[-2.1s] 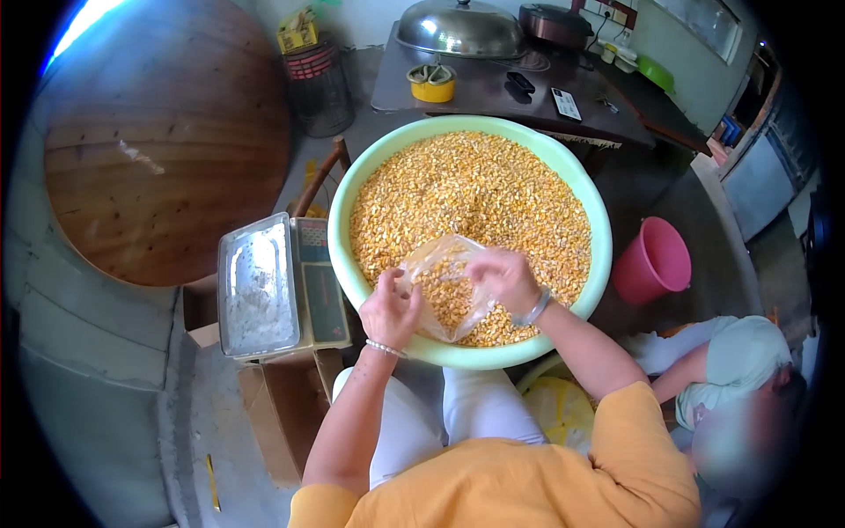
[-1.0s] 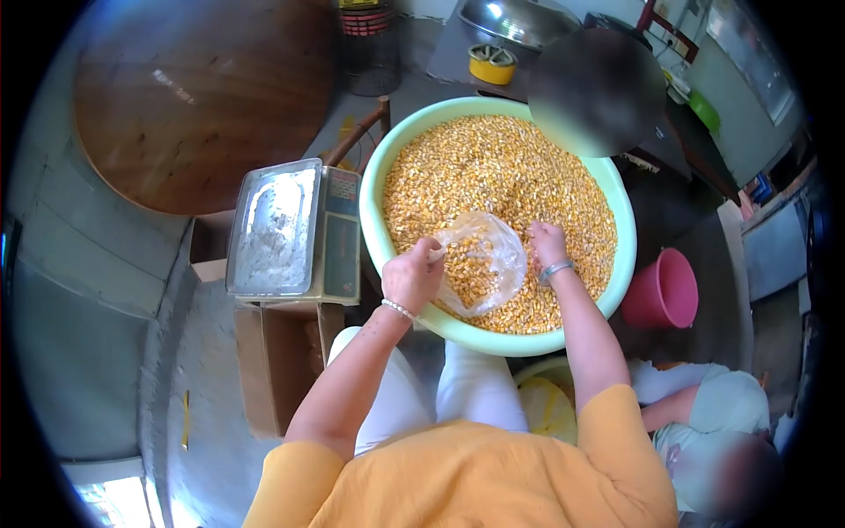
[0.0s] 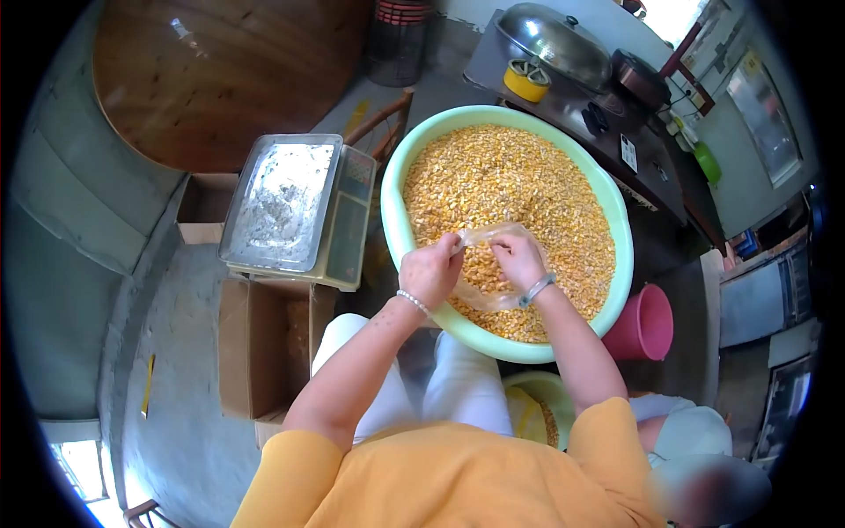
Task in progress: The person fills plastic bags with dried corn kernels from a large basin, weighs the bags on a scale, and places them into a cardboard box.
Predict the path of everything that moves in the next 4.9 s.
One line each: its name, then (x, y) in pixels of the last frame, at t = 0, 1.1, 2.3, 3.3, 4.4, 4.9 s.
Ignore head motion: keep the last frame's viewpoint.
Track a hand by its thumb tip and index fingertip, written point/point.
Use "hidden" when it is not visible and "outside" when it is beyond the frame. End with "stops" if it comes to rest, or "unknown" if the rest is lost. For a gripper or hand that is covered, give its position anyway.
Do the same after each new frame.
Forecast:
right hand: (492, 246)/(490, 244) (528, 259)/(531, 258) (500, 230)/(496, 239) (564, 249)/(561, 239) (564, 232)/(559, 244) (487, 232)/(485, 243)

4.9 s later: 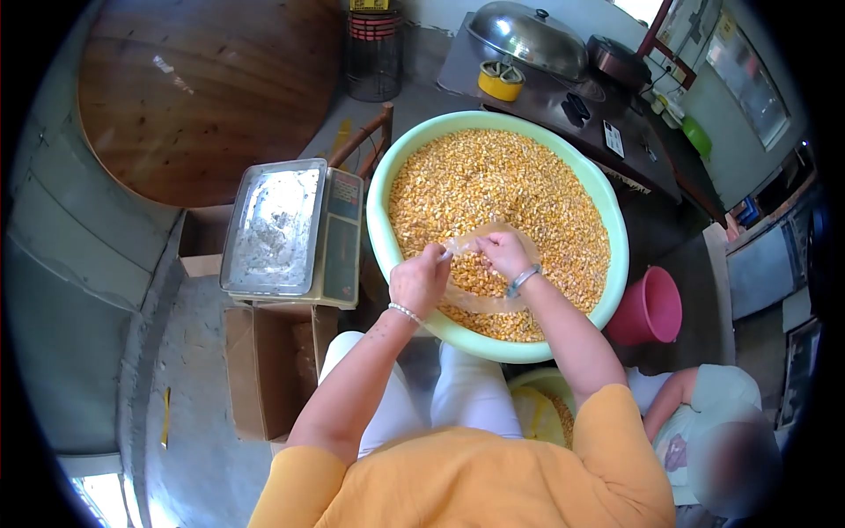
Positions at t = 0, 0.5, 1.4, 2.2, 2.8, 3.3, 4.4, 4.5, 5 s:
right hand: (473, 238)/(472, 248) (514, 323)/(496, 325) (516, 260)/(519, 261) (549, 216)/(543, 226) (489, 258)/(483, 244) (542, 234)/(539, 221) (527, 247)/(531, 258) (534, 239)/(535, 254) (474, 249)/(472, 262)

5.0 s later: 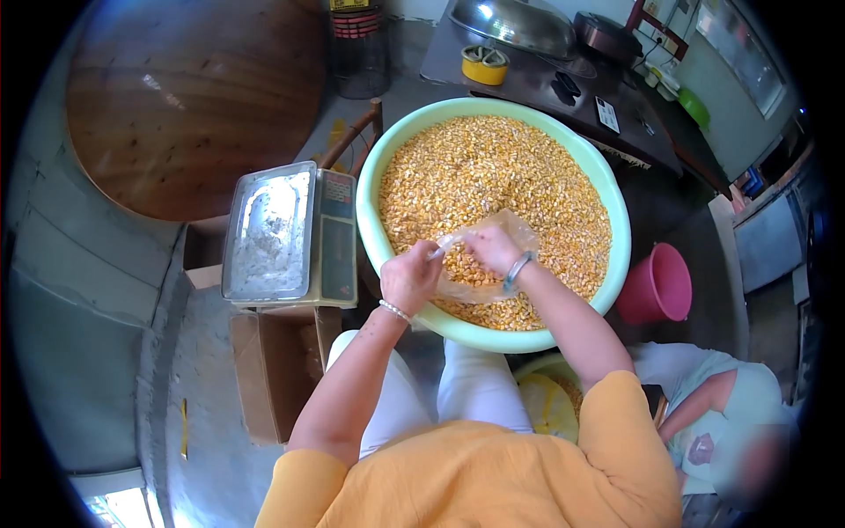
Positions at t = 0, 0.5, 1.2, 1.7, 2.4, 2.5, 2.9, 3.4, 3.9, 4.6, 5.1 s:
left hand: (441, 256)/(432, 252) (438, 259)/(434, 250) (441, 260)/(433, 255) (458, 261)/(435, 225) (437, 247)/(427, 244) (436, 248)/(425, 244) (439, 250)/(426, 256) stops
right hand: (466, 239)/(466, 253) (506, 232)/(496, 227) (543, 219)/(537, 214) (512, 245)/(513, 242) (502, 217)/(501, 228) (462, 239)/(462, 248) (467, 227)/(456, 227) (549, 213)/(542, 205) (512, 247)/(512, 243) (541, 219)/(538, 230) (502, 210)/(499, 212)

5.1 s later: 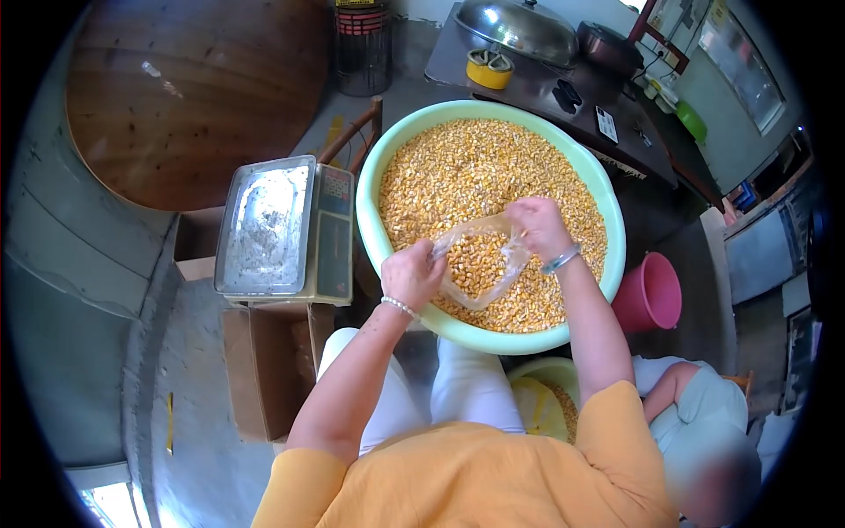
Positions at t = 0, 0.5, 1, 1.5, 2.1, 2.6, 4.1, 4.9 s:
right hand: (505, 213)/(501, 215) (495, 232)/(491, 223) (514, 276)/(517, 278) (523, 242)/(527, 229) (526, 233)/(525, 243) (547, 201)/(542, 216) (521, 237)/(518, 240) (549, 210)/(546, 229)

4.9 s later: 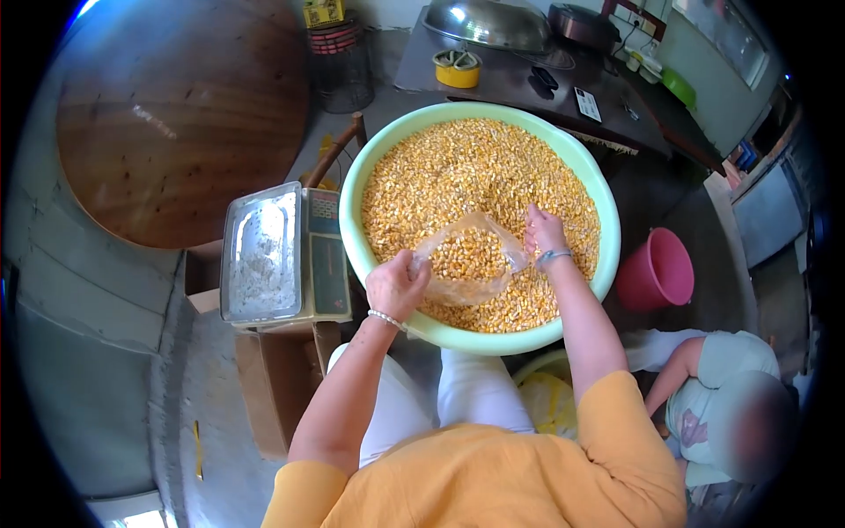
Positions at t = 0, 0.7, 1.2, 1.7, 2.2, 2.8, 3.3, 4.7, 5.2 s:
clear plastic bag of corn: (467, 260) (465, 262) (461, 262) (465, 255) (467, 276) (446, 259) (273, 251) (258, 268) (260, 270)
left hand: (427, 264)/(411, 267) (421, 260)/(407, 270) (408, 241)/(413, 249) (400, 202)/(410, 210) (433, 282)/(409, 244) (401, 241)/(402, 251) (213, 251)/(215, 251) (262, 277)/(260, 272) (322, 294)/(320, 285)
right hand: (531, 203)/(530, 222) (498, 231)/(499, 228) (516, 235)/(518, 240) (530, 216)/(521, 222) (513, 260)/(521, 230) (492, 208)/(484, 219) (292, 187)/(291, 199) (274, 255)/(263, 249) (441, 227)/(430, 220)

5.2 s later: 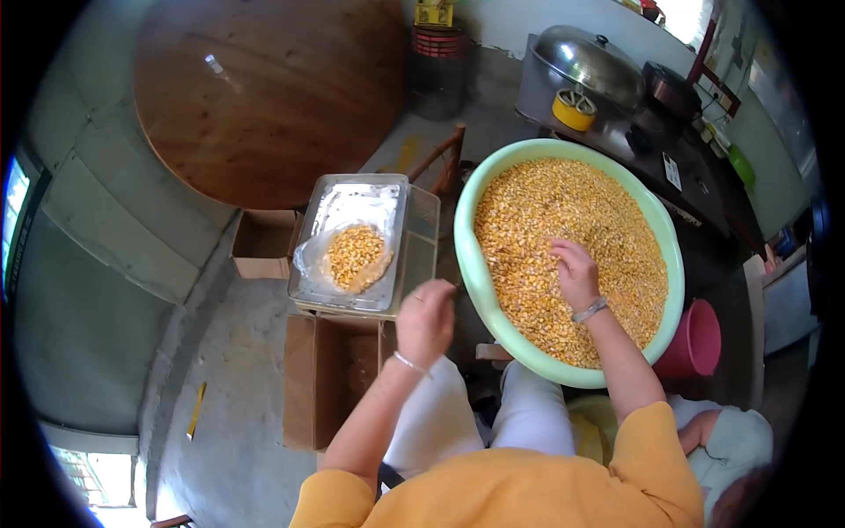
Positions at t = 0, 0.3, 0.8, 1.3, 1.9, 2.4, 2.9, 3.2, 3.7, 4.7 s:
left hand: (446, 300)/(450, 290) (540, 303)/(540, 278) (542, 316)/(534, 289) (540, 313)/(534, 293) (544, 312)/(535, 294) (549, 297)/(537, 300) (547, 259)/(546, 282) (533, 267)/(543, 273) (437, 241)/(445, 257) (326, 239)/(329, 229)
right hand: (562, 260)/(554, 252) (585, 268)/(582, 259) (573, 272)/(572, 267) stops

